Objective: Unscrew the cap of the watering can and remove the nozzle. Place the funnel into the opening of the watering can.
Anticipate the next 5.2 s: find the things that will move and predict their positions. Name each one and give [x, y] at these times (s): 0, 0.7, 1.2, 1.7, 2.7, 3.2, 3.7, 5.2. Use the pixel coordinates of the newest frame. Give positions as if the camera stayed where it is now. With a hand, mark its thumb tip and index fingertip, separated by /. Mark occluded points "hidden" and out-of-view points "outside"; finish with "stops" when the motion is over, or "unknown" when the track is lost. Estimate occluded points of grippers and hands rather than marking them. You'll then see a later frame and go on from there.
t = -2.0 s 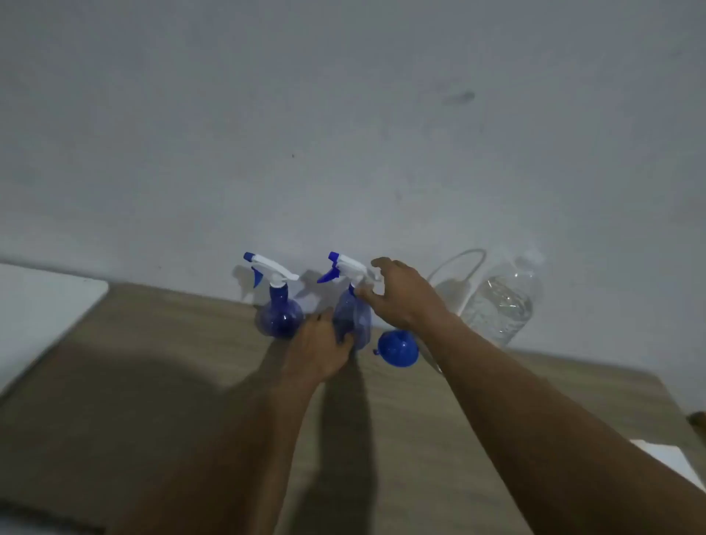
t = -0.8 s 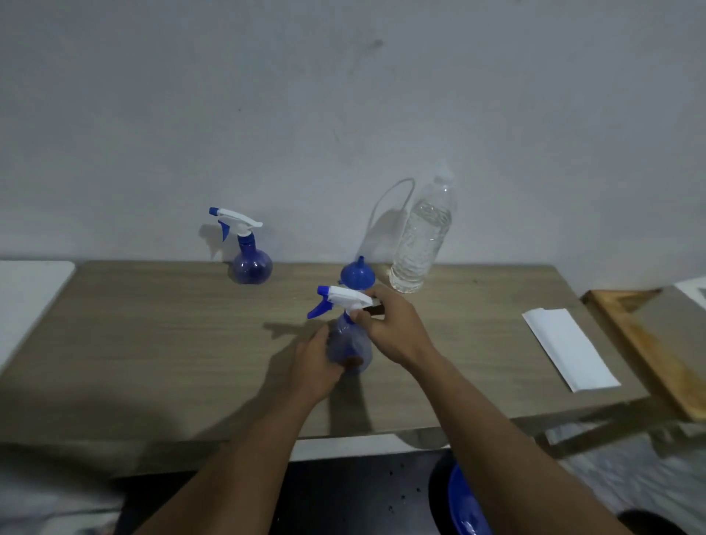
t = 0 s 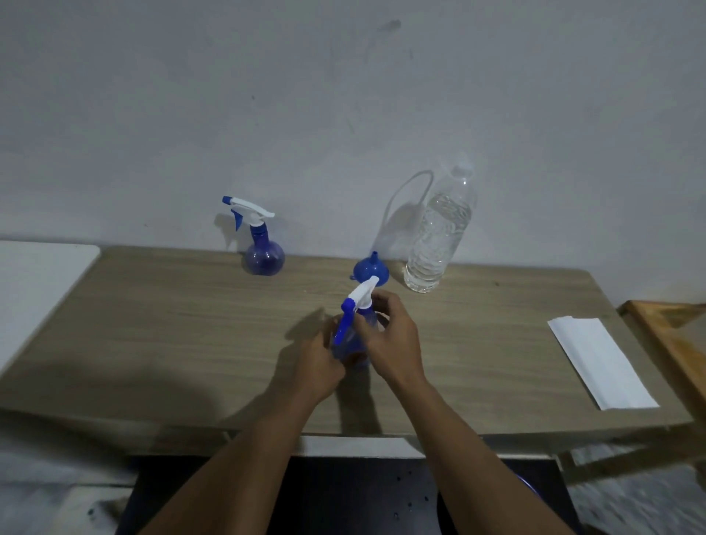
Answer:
translucent blue tapered spray bottle: [353, 341] [348, 334] [346, 334] [346, 332] [353, 332] [352, 331] [346, 326] [338, 327]
white and blue spray nozzle with tube: [360, 296] [361, 295] [361, 294] [361, 293] [417, 182] [425, 242] [393, 327] [378, 340]
left hand: [353, 350]/[346, 326] [353, 357]/[349, 316] [352, 353]/[347, 313] [350, 352]/[349, 315] [353, 356]/[346, 318] [359, 355]/[347, 310] [359, 345]/[345, 309] [354, 341]/[331, 304]
right hand: [356, 313]/[362, 296] [353, 312]/[362, 299] [352, 311]/[356, 296] [353, 311]/[360, 297] [401, 204]/[428, 170] [422, 261]/[434, 244] [398, 336]/[406, 328] [364, 276]/[386, 257]

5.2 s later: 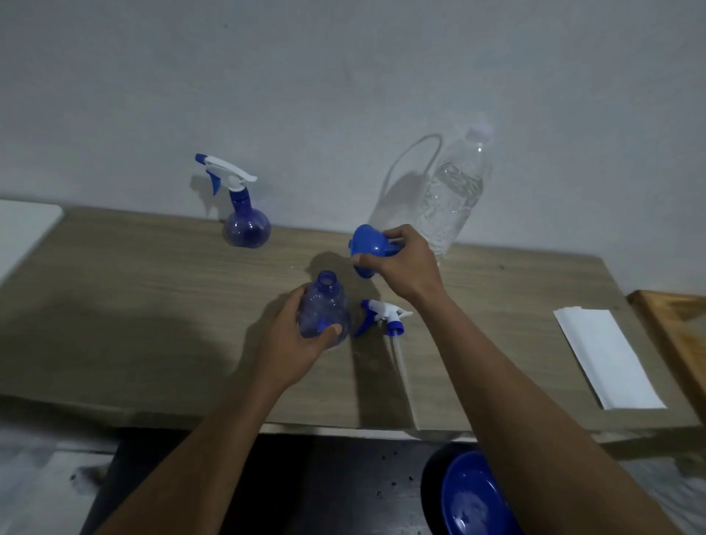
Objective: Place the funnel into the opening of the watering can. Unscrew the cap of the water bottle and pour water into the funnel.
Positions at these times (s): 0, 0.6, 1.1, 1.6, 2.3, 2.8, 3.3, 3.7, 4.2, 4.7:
translucent blue tapered spray bottle: [324, 311] [323, 315] [321, 319] [319, 325] [312, 320] stops
blue plastic funnel: [370, 248] [335, 253] [317, 255] [315, 269] stops
large clear water bottle: [452, 199] [452, 199] [452, 199] [452, 199] [452, 199] [452, 199] [452, 199] [450, 198] [464, 220] [489, 269]
small white bottle cap: [480, 132] [480, 132] [480, 132] [480, 132] [480, 132] [480, 132] [480, 132] [479, 131] [502, 147] [541, 198]
left hand: [340, 328]/[317, 284] [328, 341]/[312, 299] [328, 338]/[308, 293] [322, 337]/[306, 300] [313, 337]/[302, 301] [307, 354]/[284, 327] [440, 300]/[416, 273] [462, 241]/[418, 201] [474, 263]/[435, 228] [497, 314]/[454, 265]
right hand: [355, 255]/[383, 234] [313, 262]/[343, 212] [305, 290]/[340, 231] [293, 312]/[340, 240] [291, 298]/[333, 241] [319, 271]/[371, 233] [449, 216]/[503, 173] [449, 172]/[491, 117] [474, 184]/[502, 134] [505, 230]/[539, 179]

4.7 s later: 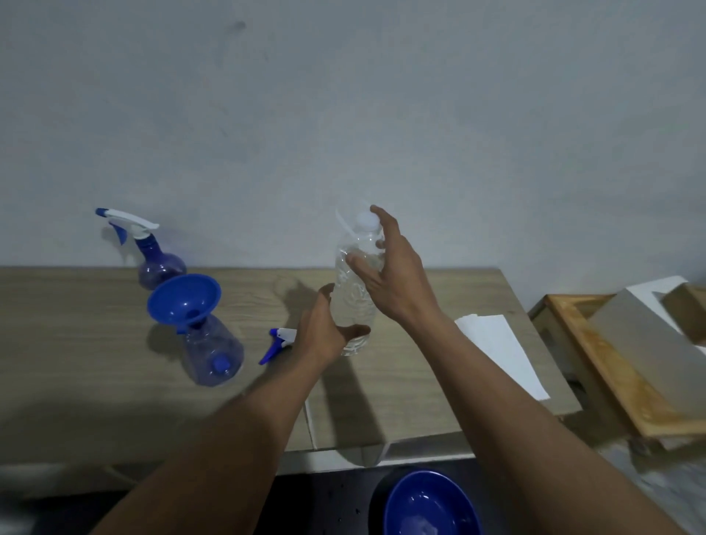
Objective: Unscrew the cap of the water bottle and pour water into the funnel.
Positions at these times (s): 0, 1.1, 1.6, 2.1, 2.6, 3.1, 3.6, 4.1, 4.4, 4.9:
translucent blue tapered spray bottle: [211, 351] [211, 351] [211, 351] [211, 351] [211, 351] [211, 351] [211, 351] [211, 351] [218, 346] [225, 354]
large clear water bottle: [356, 287] [354, 287] [353, 288] [355, 286] [354, 282] [356, 283] [357, 282] [349, 280] [345, 280] [330, 280]
small white bottle cap: [367, 223] [361, 225] [358, 222] [372, 214] [391, 343] [367, 379] stops
left hand: [374, 327]/[340, 287] [377, 316]/[343, 275] [375, 316]/[340, 276] [375, 317]/[339, 273] [372, 325]/[337, 283] [368, 326]/[334, 283] [336, 329]/[314, 305] [228, 317]/[138, 323] [227, 308]/[143, 286] [215, 301]/[174, 284]
right hand: [348, 252]/[372, 207] [348, 226]/[364, 220] [351, 226]/[354, 214] [366, 218]/[362, 199] [386, 348]/[390, 335] [366, 381]/[366, 369] [332, 309]/[374, 269] [329, 281]/[367, 258] [331, 280]/[360, 253] [315, 278]/[321, 209]

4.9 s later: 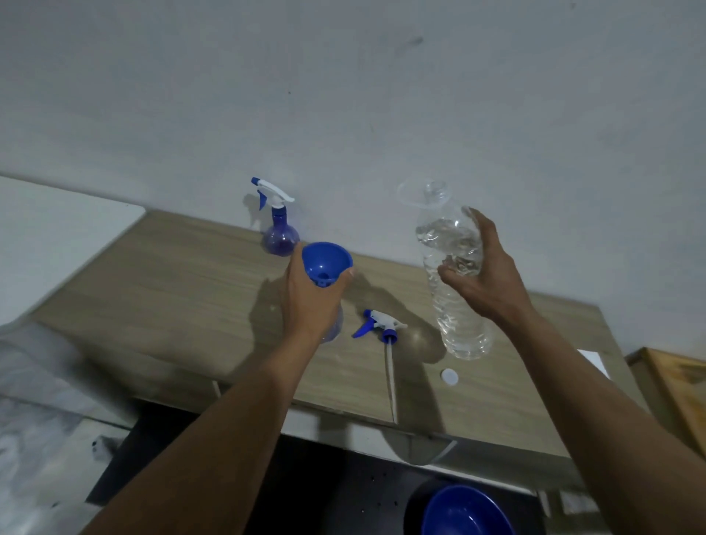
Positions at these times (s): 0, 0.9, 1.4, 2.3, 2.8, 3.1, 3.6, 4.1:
translucent blue tapered spray bottle: [331, 320] [319, 323] [318, 323] [316, 325] [317, 324] [317, 325] [322, 318] [328, 316]
large clear water bottle: [455, 274] [438, 292] [438, 293] [450, 291] [448, 290] [443, 291] [421, 283] [454, 273]
right hand: [441, 268]/[463, 209] [415, 283]/[398, 213] [411, 283]/[389, 214] [415, 281]/[389, 215] [414, 281]/[386, 216] [410, 282]/[385, 214] [409, 271]/[423, 203] [444, 268]/[492, 223]

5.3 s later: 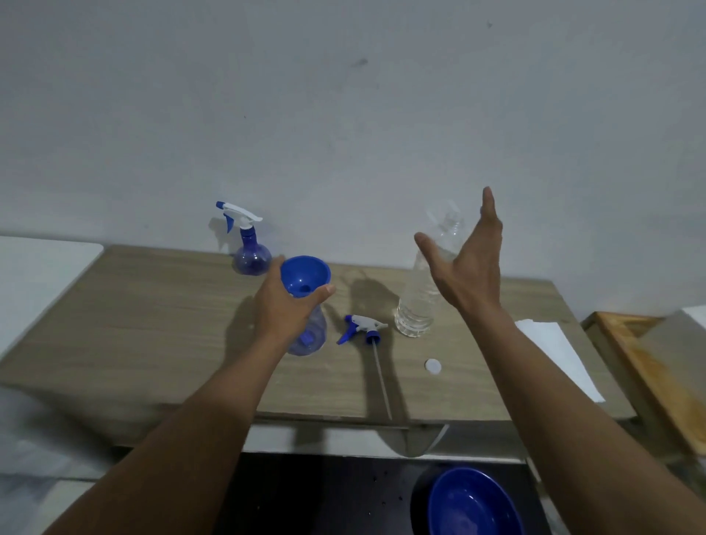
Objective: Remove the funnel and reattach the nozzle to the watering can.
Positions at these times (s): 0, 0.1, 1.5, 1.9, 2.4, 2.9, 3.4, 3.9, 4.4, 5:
translucent blue tapered spray bottle: [309, 330] [307, 331] [300, 318] [301, 318] [302, 317] [302, 318] [302, 320] [301, 319] [298, 321] [296, 322]
white and blue spray nozzle with tube: [364, 324] [364, 324] [364, 324] [364, 324] [364, 324] [354, 306] [333, 174] [297, 237] [290, 270] [297, 271]
blue plastic funnel: [304, 276] [302, 276] [326, 257] [335, 277] [337, 293] stops
left hand: [334, 285]/[296, 260] [335, 291]/[280, 252] [308, 320]/[297, 293] [308, 322]/[295, 296] [307, 323]/[295, 296] [308, 324]/[297, 297] [310, 323]/[302, 298] [309, 323]/[301, 292] [307, 321]/[300, 291] [301, 326]/[298, 296]
right hand: [422, 233]/[491, 191] [405, 221]/[467, 175] [324, 272]/[335, 243] [330, 290]/[348, 271] [350, 309]/[356, 293] [354, 312]/[360, 305] [328, 187]/[339, 169] [292, 249]/[302, 233] [296, 286]/[292, 261] [295, 297]/[299, 295]

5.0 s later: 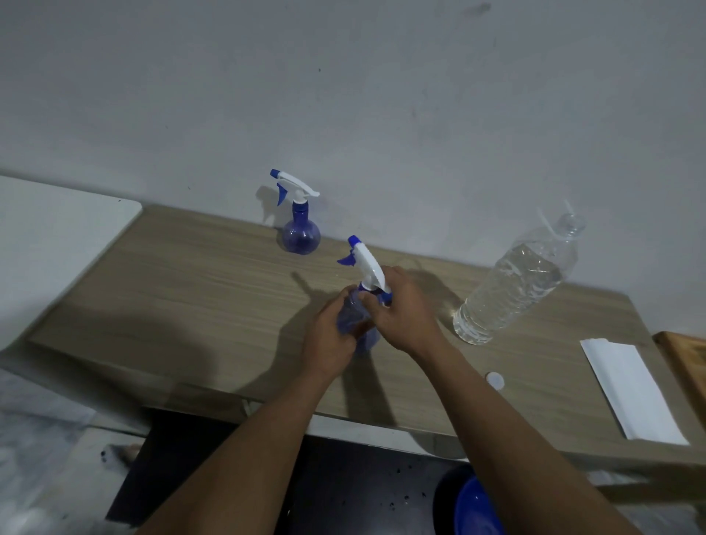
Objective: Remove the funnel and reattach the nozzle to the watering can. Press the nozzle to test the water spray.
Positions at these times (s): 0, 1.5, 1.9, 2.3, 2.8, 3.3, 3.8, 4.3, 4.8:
translucent blue tapered spray bottle: [357, 320] [351, 320] [351, 319] [352, 318] [354, 330] [342, 422] [298, 527] [295, 533] outside
white and blue spray nozzle with tube: [367, 265] [377, 269] [376, 268] [378, 267] [382, 273] [339, 331] [268, 408] [265, 410] [273, 415]
left hand: [363, 325]/[363, 291] [357, 335]/[350, 298] [356, 332]/[353, 301] [364, 324]/[358, 307] [362, 341]/[346, 315] [244, 351]/[211, 322] [194, 367]/[162, 331] [184, 365]/[157, 329] [186, 361]/[160, 325]
right hand: [362, 294]/[368, 292] [356, 285]/[375, 291] [357, 288]/[369, 292] [362, 289]/[370, 295] [364, 281]/[376, 266] [322, 338]/[321, 317] [258, 415]/[260, 424] [257, 419]/[263, 436] [265, 430]/[281, 445]

